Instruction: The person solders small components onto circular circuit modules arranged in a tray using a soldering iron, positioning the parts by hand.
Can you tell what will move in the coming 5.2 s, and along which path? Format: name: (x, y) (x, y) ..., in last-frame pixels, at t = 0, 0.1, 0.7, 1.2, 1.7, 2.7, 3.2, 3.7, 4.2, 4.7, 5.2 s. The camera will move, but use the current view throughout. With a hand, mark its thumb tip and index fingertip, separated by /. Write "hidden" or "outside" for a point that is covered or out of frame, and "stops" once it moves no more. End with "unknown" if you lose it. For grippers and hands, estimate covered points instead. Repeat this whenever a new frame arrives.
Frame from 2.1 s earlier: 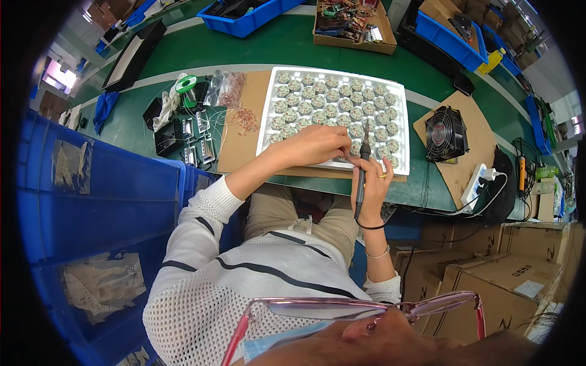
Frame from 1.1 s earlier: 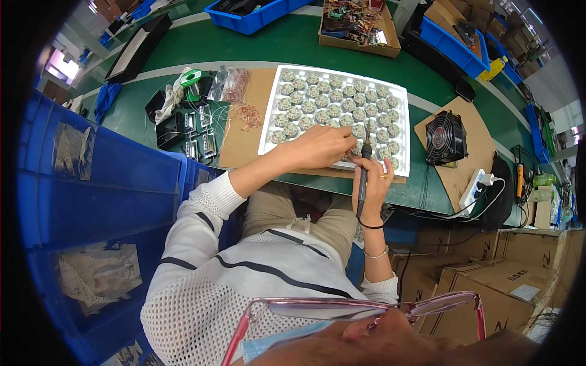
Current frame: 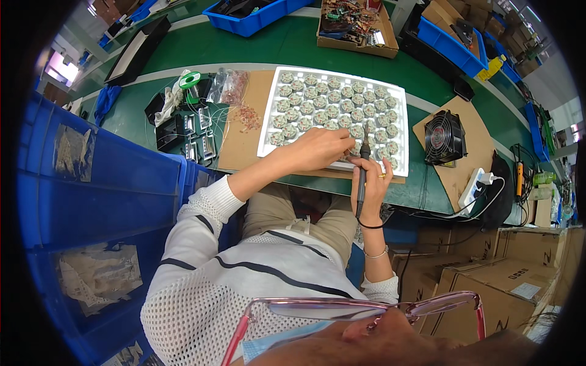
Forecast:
soldering iron: (363, 165) (364, 165) (376, 165) (371, 169) (386, 181) (381, 188) (381, 187) (388, 180) (385, 186) (388, 185) (386, 179)
thin solder wire: hidden hidden (333, 144) (353, 169) (328, 140) (338, 148) (340, 150) (345, 136) (354, 142) (356, 143) (353, 135)
left hand: (343, 154)/(344, 147) (342, 154)/(343, 147) (334, 150)/(332, 146) (350, 168)/(346, 168) (325, 141)/(323, 136) (334, 148)/(332, 143) (336, 151)/(335, 147) (342, 138)/(339, 134) (348, 143)/(348, 139) (351, 145)/(350, 141) (349, 137)/(347, 133)
right hand: (355, 168)/(358, 162) (356, 168)/(358, 162) (366, 167)/(366, 162) (353, 175)/(358, 172) (383, 177)/(384, 171) (381, 176)/(376, 181) (380, 175)/(376, 180) (390, 175)/(387, 170) (388, 180)/(384, 177) (390, 180)/(385, 176) (387, 174)/(383, 170)

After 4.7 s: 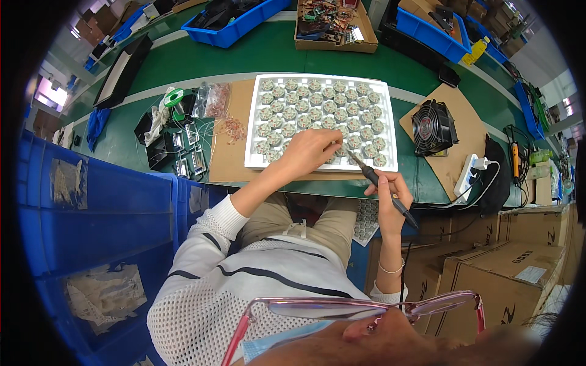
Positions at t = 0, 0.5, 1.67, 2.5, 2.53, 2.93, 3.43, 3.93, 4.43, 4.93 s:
soldering iron: (378, 182) (376, 176) (369, 160) (372, 167) (372, 167) (371, 167) (376, 165) (373, 157) (369, 158) (374, 152)
thin solder wire: (342, 144) (339, 136) (353, 158) (318, 120) (318, 120) (320, 121) (321, 121) (323, 116) (325, 116) (321, 106)
left hand: (338, 146)/(336, 142) (335, 138)/(333, 135) (347, 160)/(346, 153) (311, 122)/(311, 118) (311, 121)/(311, 119) (313, 123)/(313, 119) (314, 123)/(314, 120) (316, 116)/(315, 116) (318, 118)/(317, 117) (317, 106)/(316, 102)
right hand: (379, 177)/(375, 174) (376, 171)/(372, 168) (356, 166)/(358, 163) (372, 163)/(372, 161) (372, 163)/(372, 161) (371, 162)/(370, 161) (377, 160)/(375, 159) (373, 152)/(371, 152) (367, 155)/(368, 153) (374, 148)/(373, 144)

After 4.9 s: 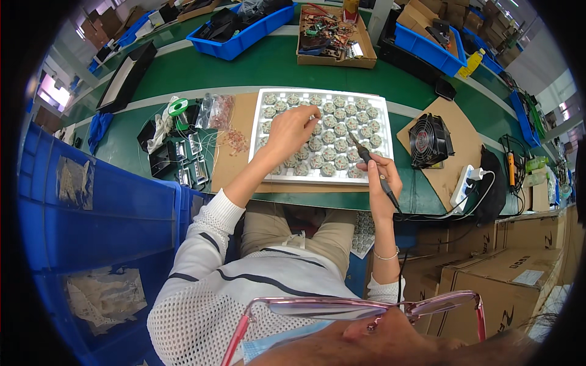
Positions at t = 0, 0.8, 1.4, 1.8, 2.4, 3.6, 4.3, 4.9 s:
soldering iron: (372, 165) (368, 163) (369, 156) (368, 156) (374, 143) (371, 145) (369, 136) (368, 135)
thin solder wire: (321, 120) (329, 121) (330, 115) (332, 116) (330, 106) (335, 108) (332, 101) (333, 102)
left hand: (317, 120)/(316, 117) (324, 121)/(324, 119) (325, 116)/(323, 115) (326, 116)/(325, 115) (325, 106)/(325, 106) (331, 108)/(330, 106) (327, 102)/(326, 100) (329, 103)/(328, 101)
right hand: (372, 161)/(370, 157) (367, 156)/(365, 154) (370, 150)/(366, 148) (368, 150)/(365, 148) (374, 134)/(370, 133) (371, 137)/(366, 134) (367, 128)/(364, 126) (366, 128)/(363, 125)

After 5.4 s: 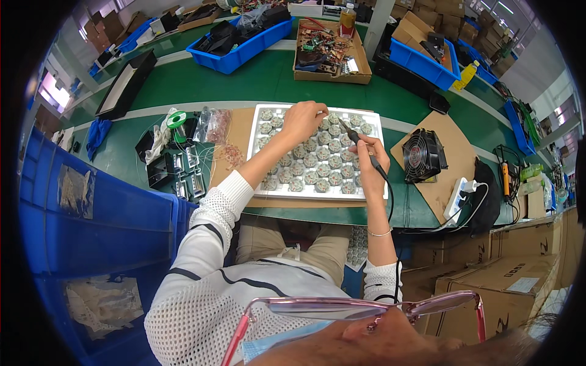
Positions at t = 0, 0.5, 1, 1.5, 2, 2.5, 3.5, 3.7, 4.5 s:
soldering iron: (363, 147) (360, 140) (359, 139) (365, 144) (363, 146) (365, 147) (371, 149) (371, 149) (374, 155)
thin solder wire: (328, 114) (327, 108) (328, 110) (329, 111) (332, 115) (333, 116) (341, 115) (342, 114) (342, 121)
right hand: (361, 142)/(359, 138) (358, 133)/(356, 131) (356, 133)/(354, 129) (364, 138)/(361, 135) (361, 139)/(358, 136) (365, 140)/(361, 137) (370, 142)/(366, 139) (370, 142)/(366, 139) (374, 147)/(369, 145)

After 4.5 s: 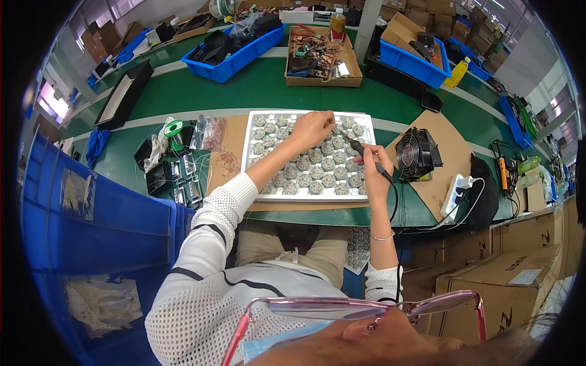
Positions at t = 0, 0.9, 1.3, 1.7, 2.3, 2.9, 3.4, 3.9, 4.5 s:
soldering iron: (367, 156) (375, 147) (372, 143) (370, 143) (374, 151) (372, 151) (376, 151) stops
thin solder wire: (335, 124) (329, 116) (340, 112) (342, 114) (342, 117) (345, 119) (348, 119) (353, 119) (354, 119)
left hand: (332, 126)/(330, 123) (327, 117)/(325, 116) (338, 111)/(335, 110) (340, 113)/(337, 111) (339, 117)/(337, 114) (342, 119)/(340, 117) (345, 120)/(343, 119) (350, 119)/(348, 117) (350, 120)/(349, 118)
right hand: (366, 148)/(362, 147) (375, 139)/(373, 140) (372, 135)/(369, 136) (370, 135)/(367, 137) (375, 142)/(371, 143) (373, 142)/(369, 145) (376, 143)/(372, 144) stops

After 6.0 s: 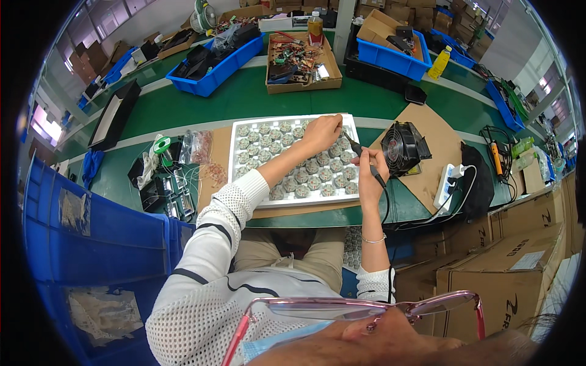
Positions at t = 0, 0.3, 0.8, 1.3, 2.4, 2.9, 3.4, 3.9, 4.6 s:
soldering iron: (364, 158) (366, 159) (358, 157) (356, 157) (360, 165) (365, 166) (368, 165) (367, 164) (373, 174)
thin solder wire: (342, 128) (333, 127) (327, 127) (330, 129) (330, 133) (331, 133) (341, 133) (342, 133) (344, 139)
left hand: (338, 129)/(336, 126) (329, 129)/(327, 127) (323, 128)/(323, 125) (327, 130)/(327, 127) (328, 133)/(326, 130) (329, 134)/(326, 132) (336, 133)/(335, 131) (338, 135)/(337, 132) (341, 140)/(339, 137)
right hand: (365, 151)/(361, 151) (367, 152)/(363, 151) (357, 150)/(354, 150) (356, 151)/(353, 152) (360, 158)/(356, 159) (368, 159)/(363, 159) (370, 159)/(365, 158) (369, 158)/(364, 158) (374, 166)/(369, 165)

